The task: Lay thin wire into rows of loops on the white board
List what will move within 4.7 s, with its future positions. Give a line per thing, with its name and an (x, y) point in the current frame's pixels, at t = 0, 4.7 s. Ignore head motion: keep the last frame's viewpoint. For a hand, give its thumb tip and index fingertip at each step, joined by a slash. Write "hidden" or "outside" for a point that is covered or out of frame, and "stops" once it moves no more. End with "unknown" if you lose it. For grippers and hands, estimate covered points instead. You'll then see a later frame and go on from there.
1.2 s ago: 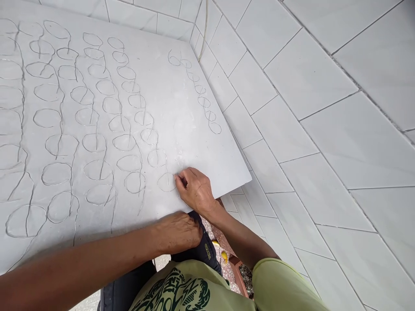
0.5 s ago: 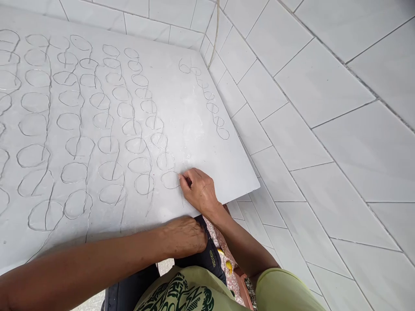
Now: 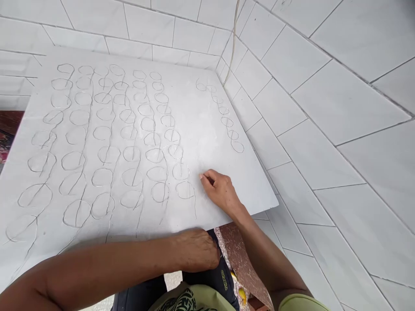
right hand: (202, 177)/(208, 186) (195, 138)/(185, 126)

